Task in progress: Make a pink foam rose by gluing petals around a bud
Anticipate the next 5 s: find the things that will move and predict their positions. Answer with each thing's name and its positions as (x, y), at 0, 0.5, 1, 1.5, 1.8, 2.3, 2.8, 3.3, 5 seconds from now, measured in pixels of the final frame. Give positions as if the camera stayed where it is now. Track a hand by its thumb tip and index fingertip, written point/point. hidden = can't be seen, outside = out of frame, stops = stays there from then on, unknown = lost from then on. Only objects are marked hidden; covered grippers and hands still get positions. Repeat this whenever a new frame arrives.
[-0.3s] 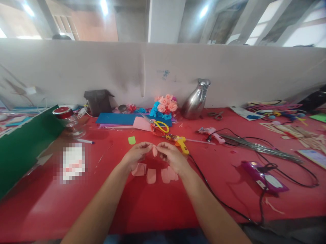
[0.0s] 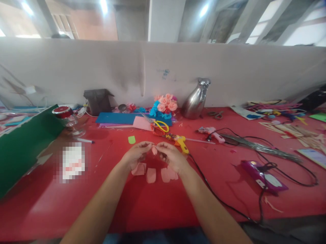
pink foam rose bud: (154, 150) (161, 142) (165, 140) (158, 143) (157, 143) (153, 140) (150, 145) (131, 128) (81, 107)
left hand: (153, 145)/(153, 145) (151, 142)/(154, 143) (153, 147)/(157, 144) (142, 147)/(145, 146) (155, 148)/(154, 148) (154, 145)/(154, 144) (153, 146)/(154, 147) (137, 133)/(136, 135) (89, 112)/(91, 116)
right hand: (156, 146)/(158, 148) (163, 140)/(166, 141) (169, 137)/(171, 138) (162, 141)/(164, 143) (162, 143)/(161, 143) (155, 150)/(153, 143) (156, 153)/(153, 155) (161, 144)/(160, 152) (163, 150)/(157, 140)

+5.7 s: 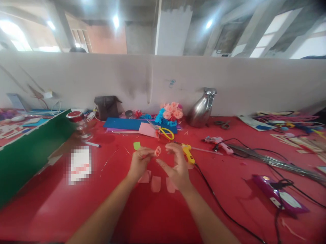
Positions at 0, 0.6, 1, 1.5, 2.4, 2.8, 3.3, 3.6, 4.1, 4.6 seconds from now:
left hand: (155, 154)/(158, 153) (153, 154)/(157, 154) (155, 156)/(158, 156) (158, 159)/(159, 159) (154, 154)/(157, 156) (156, 156)/(159, 159) (158, 157)/(158, 161) (158, 157)/(159, 162) (157, 156)/(160, 156) (151, 152)/(152, 151)
right hand: (160, 159)/(166, 147) (161, 158)/(161, 155) (161, 158)/(160, 154) (162, 158)/(160, 155) (168, 152)/(165, 151) (164, 152)/(159, 153) (161, 153)/(158, 150) (162, 152)/(158, 152) (164, 151)/(161, 150) (162, 151)/(161, 151)

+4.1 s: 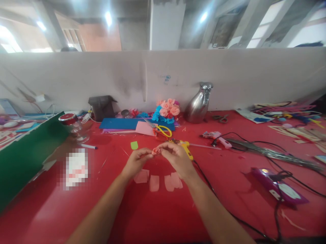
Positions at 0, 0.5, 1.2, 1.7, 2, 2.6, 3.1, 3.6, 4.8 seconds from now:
pink foam rose bud: (155, 152) (152, 151) (152, 152) (151, 156) (152, 155) (154, 160) (155, 163) (152, 160) (152, 151)
left hand: (154, 155)/(156, 154) (147, 151)/(148, 150) (149, 151)/(148, 148) (149, 155)/(148, 153) (149, 154)/(148, 152) (151, 157)/(150, 157) (151, 158)/(151, 158) (150, 158)/(149, 156) (149, 153)/(147, 150)
right hand: (159, 149)/(157, 149) (158, 150)/(157, 150) (156, 151)/(156, 151) (158, 152)/(157, 153) (156, 154)/(152, 152) (157, 153)/(154, 157) (155, 155)/(153, 159) (158, 151)/(154, 155) (161, 152)/(160, 154)

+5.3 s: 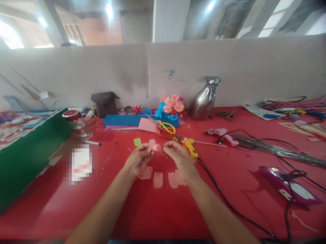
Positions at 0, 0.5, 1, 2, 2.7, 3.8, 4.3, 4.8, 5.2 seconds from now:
pink foam rose bud: (155, 146) (156, 147) (156, 148) (156, 147) (156, 147) (153, 147) (154, 147) (161, 157) (160, 156)
left hand: (151, 149)/(148, 146) (154, 150)/(149, 147) (154, 149)/(150, 147) (153, 147)/(150, 145) (154, 149)/(151, 146) (153, 150)/(149, 146) (154, 150)/(150, 146) (159, 157)/(158, 155) (159, 156)/(159, 155)
right hand: (164, 147)/(164, 148) (163, 149)/(162, 152) (166, 149)/(166, 150) (162, 152)/(160, 152) (159, 155)/(155, 152) (156, 158)/(156, 158) (156, 160)/(153, 159) (162, 153)/(162, 152) (163, 150)/(163, 152)

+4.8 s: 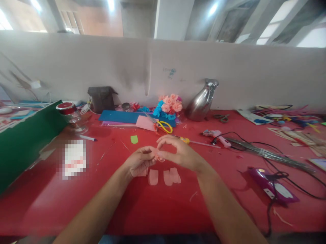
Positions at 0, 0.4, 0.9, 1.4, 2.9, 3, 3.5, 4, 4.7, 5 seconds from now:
pink foam rose bud: (158, 155) (158, 154) (157, 159) (157, 160) (157, 157) (156, 156) (156, 157) (155, 158) (156, 161) (156, 163)
left hand: (156, 154)/(155, 152) (156, 154)/(156, 153) (156, 156)/(156, 154) (156, 157)/(158, 154) (156, 154)/(153, 155) (155, 153)/(152, 154) (154, 151)/(152, 154) (155, 152)/(155, 154) (156, 157)/(156, 157) (157, 160)/(156, 159)
right hand: (160, 151)/(160, 150) (160, 148)/(160, 150) (160, 151)/(155, 150) (158, 149)/(157, 154) (161, 148)/(158, 150) (163, 146)/(162, 146) (165, 153)/(159, 152) (162, 153)/(156, 155) (161, 155)/(156, 157) (158, 157)/(154, 159)

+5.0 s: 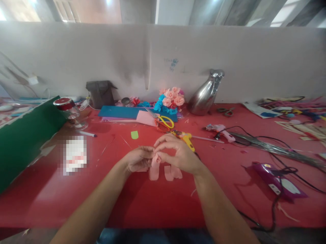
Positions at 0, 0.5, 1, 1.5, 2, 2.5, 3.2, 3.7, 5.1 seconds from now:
pink foam rose bud: (156, 159) (156, 161) (155, 164) (154, 142) (149, 138) (151, 142) (146, 140) stops
left hand: (158, 156)/(156, 155) (157, 158)/(156, 157) (157, 162)/(155, 160) (153, 144)/(151, 143) (149, 142)/(146, 137) (151, 143)/(147, 139) (148, 141)/(145, 138) (148, 141)/(145, 138) (150, 144)/(146, 141)
right hand: (158, 153)/(154, 155) (158, 157)/(154, 158) (156, 158)/(155, 160) (170, 134)/(169, 133) (156, 140)/(156, 140) (157, 140)/(153, 143) (152, 143)/(151, 147) stops

